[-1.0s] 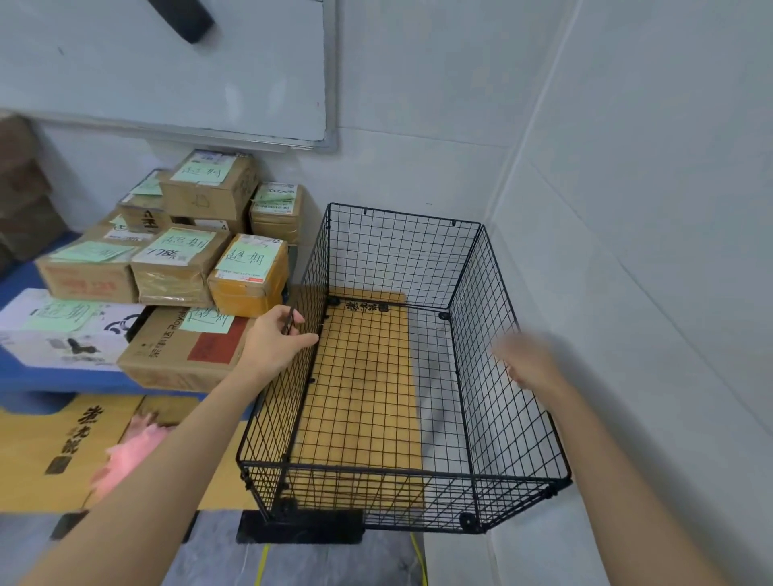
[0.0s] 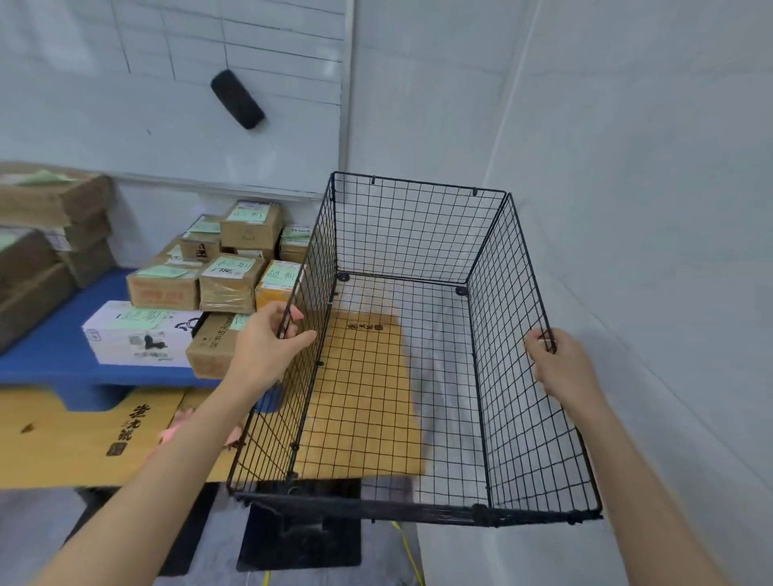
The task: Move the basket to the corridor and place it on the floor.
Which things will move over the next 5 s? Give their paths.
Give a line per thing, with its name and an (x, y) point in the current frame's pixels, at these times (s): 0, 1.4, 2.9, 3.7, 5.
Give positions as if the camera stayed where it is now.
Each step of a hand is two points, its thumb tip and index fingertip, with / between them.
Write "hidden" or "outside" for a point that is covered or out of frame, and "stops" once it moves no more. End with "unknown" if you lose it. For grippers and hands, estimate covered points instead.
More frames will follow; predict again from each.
black wire basket: (411, 356) outside hidden hidden hidden
right hand: (529, 331)/(529, 351) (12, 235)/outside unknown

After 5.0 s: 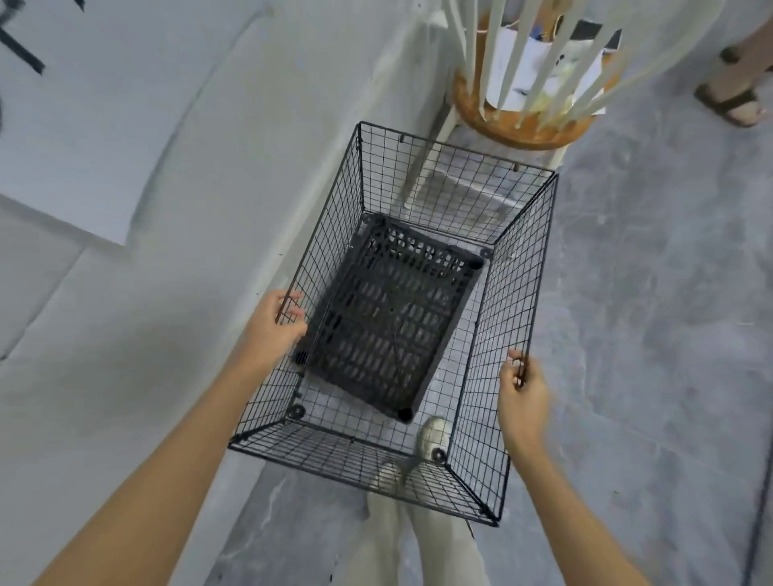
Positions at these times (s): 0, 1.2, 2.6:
black wire basket: (399, 320) (398, 301) (391, 319)
left hand: (306, 326)/(303, 294) (300, 339)/(294, 306) (278, 382)/(271, 346)
right hand: (511, 361)/(507, 352) (471, 361)/(492, 344) (459, 387)/(477, 353)

